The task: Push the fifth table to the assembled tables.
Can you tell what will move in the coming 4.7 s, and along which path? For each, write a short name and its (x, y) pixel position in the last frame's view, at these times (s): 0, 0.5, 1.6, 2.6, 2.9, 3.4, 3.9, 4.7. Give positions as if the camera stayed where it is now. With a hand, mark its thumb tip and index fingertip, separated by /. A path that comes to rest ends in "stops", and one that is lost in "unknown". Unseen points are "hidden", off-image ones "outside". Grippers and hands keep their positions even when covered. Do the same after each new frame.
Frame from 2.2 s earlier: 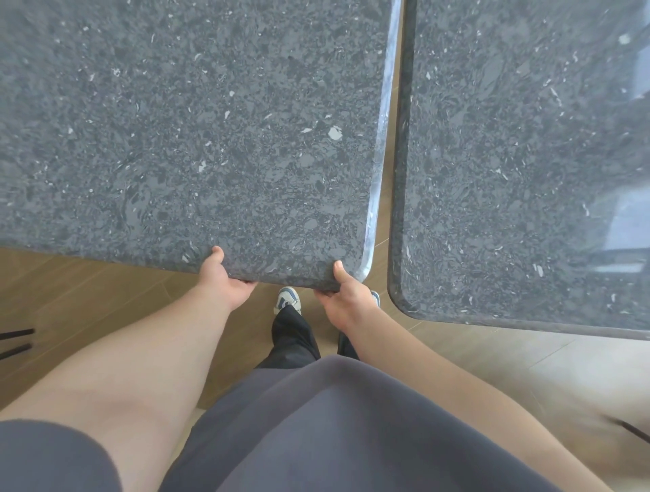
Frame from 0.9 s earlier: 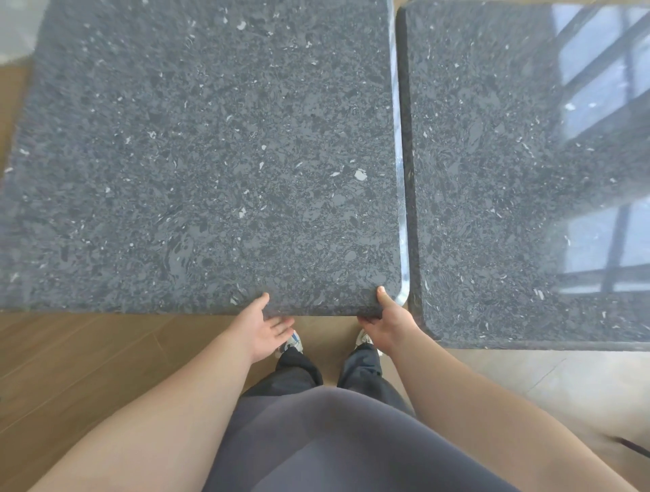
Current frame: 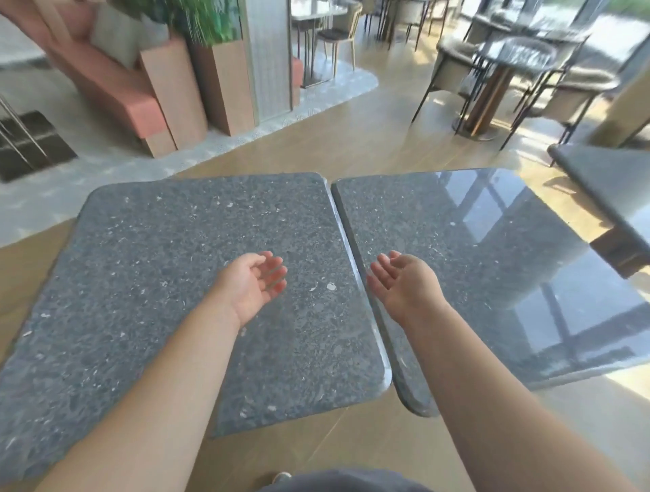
dark speckled square stone table: (193, 284) (193, 284) (193, 284) (204, 275) (203, 278) (205, 288) stops
left hand: (263, 262)/(272, 257) (357, 203)/(368, 192) (176, 413)/(178, 404) (209, 400)/(215, 404) (209, 399)/(215, 403) (210, 420)/(214, 423) (209, 432)/(215, 433) (188, 429)/(196, 430)
right hand: (390, 265)/(385, 255) (507, 206)/(505, 191) (338, 373)/(332, 360) (339, 376)/(329, 379) (339, 376)/(330, 383) (343, 394)/(333, 399) (346, 400)/(334, 404) (348, 403)/(334, 406)

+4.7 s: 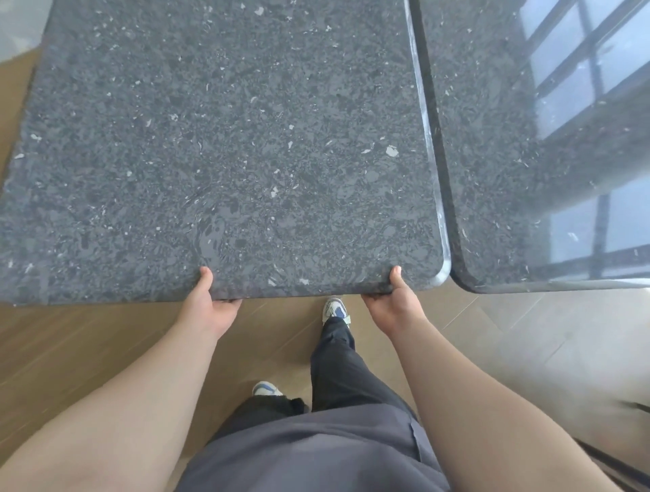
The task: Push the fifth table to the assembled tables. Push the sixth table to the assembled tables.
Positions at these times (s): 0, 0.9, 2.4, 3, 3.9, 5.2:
dark speckled square stone table: (229, 122) (230, 130) (247, 135) stops
left hand: (214, 263)/(223, 266) (214, 268)/(223, 275) (95, 195)/(111, 189) outside outside outside
right hand: (391, 266)/(374, 267) (389, 268)/(374, 270) (322, 237)/(323, 218) (380, 46)/outside outside outside

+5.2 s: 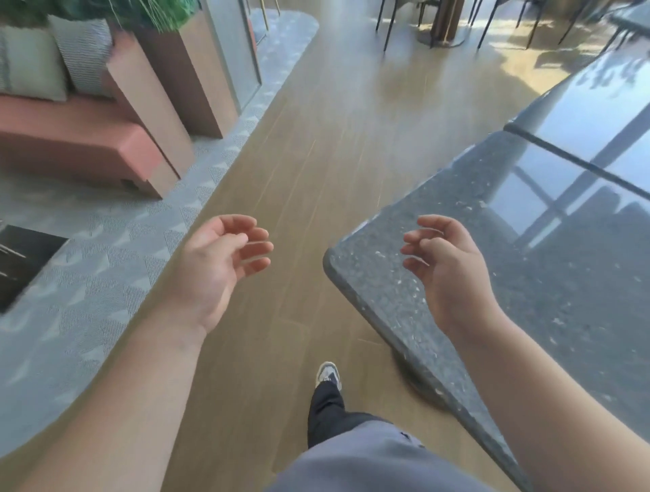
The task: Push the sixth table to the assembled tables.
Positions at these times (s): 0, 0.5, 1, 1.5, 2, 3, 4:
dark speckled square stone table: (548, 294) (548, 294) (548, 294) (548, 294) (548, 294) (509, 290) (493, 293)
left hand: (241, 241)/(254, 228) (252, 98)/(260, 89) (314, 43)/(321, 36) (437, 60)/(446, 59) (494, 83)/(501, 88) (496, 136)/(487, 147) (495, 145)/(485, 155)
right hand: (425, 251)/(416, 224) (354, 121)/(347, 101) (359, 86)/(363, 71) (440, 110)/(450, 99) (490, 103)/(501, 96) (470, 156)/(466, 164) (470, 163)/(456, 180)

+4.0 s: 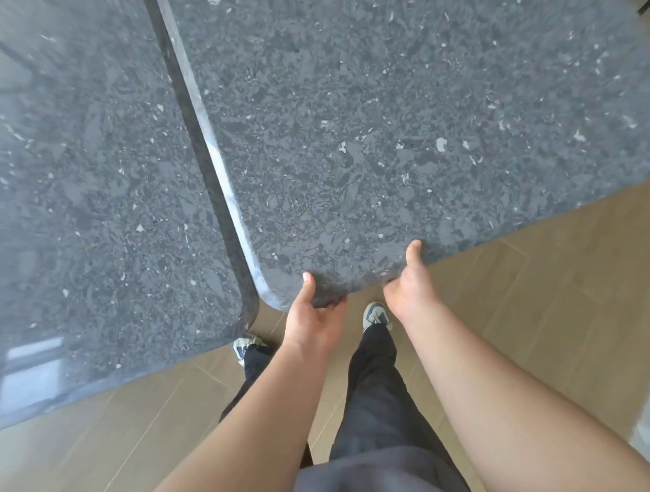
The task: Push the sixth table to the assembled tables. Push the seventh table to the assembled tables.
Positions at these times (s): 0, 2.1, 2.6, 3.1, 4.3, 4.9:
dark speckled square stone table: (416, 91) (409, 68) (400, 71) (393, 68) (343, 56) (343, 56)
left hand: (312, 272)/(320, 274) (312, 279)/(320, 278) (311, 279)/(319, 281) (330, 316)/(318, 307) outside unknown

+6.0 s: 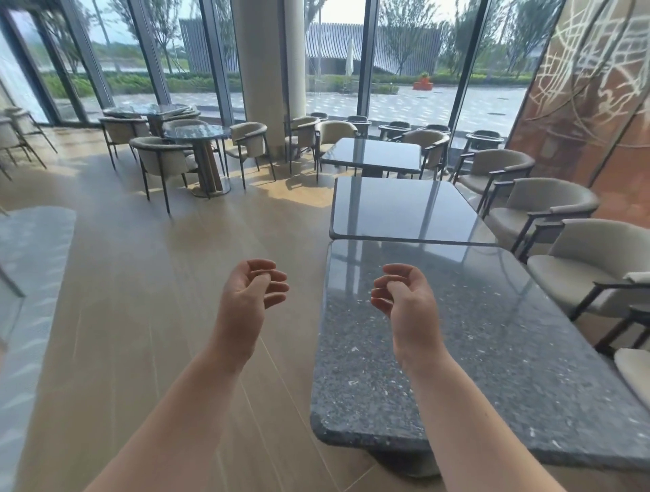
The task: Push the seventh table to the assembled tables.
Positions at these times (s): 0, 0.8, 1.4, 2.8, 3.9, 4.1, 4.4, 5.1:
left hand: (262, 278)/(274, 269) (201, 215)/(208, 207) (225, 173)/(230, 166) (270, 122)/(273, 120) (310, 145)/(311, 147) (316, 151)/(317, 152) (324, 153)/(322, 159) (328, 156)/(328, 159)
right hand: (392, 287)/(384, 272) (279, 219)/(274, 210) (295, 178)/(291, 171) (301, 126)/(300, 122) (320, 151)/(321, 151) (323, 155)/(323, 156) (327, 158)/(327, 164) (329, 160)/(328, 164)

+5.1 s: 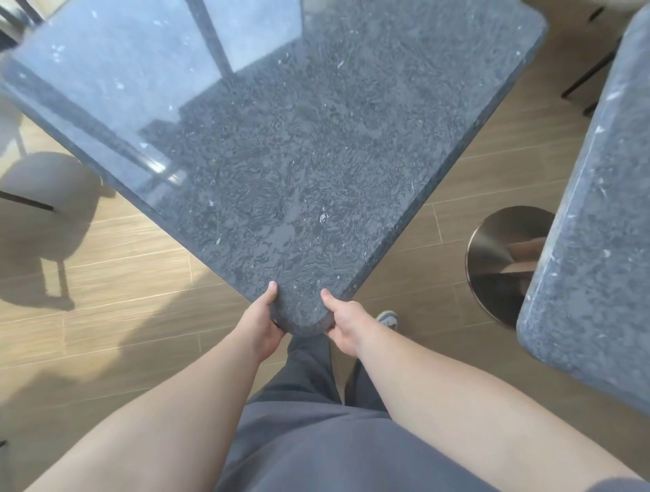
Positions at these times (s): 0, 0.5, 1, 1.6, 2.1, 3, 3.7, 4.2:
dark speckled square stone table: (284, 107) (303, 112) (338, 114) (317, 110) (319, 112) (338, 106) (327, 100) (341, 107)
left hand: (278, 281)/(288, 286) (298, 282)/(306, 287) (420, 282)/(430, 285) (394, 281)/(397, 291) (351, 261)/(359, 263) (400, 259)/(409, 263) (455, 271)/(458, 274) (470, 285)/(468, 289)
right hand: (318, 292)/(315, 296) (336, 287)/(333, 301) (455, 277)/(447, 280) (452, 297)/(447, 301) (433, 290)/(426, 292) (488, 278)/(473, 282) (504, 278)/(483, 277) (508, 282)/(482, 283)

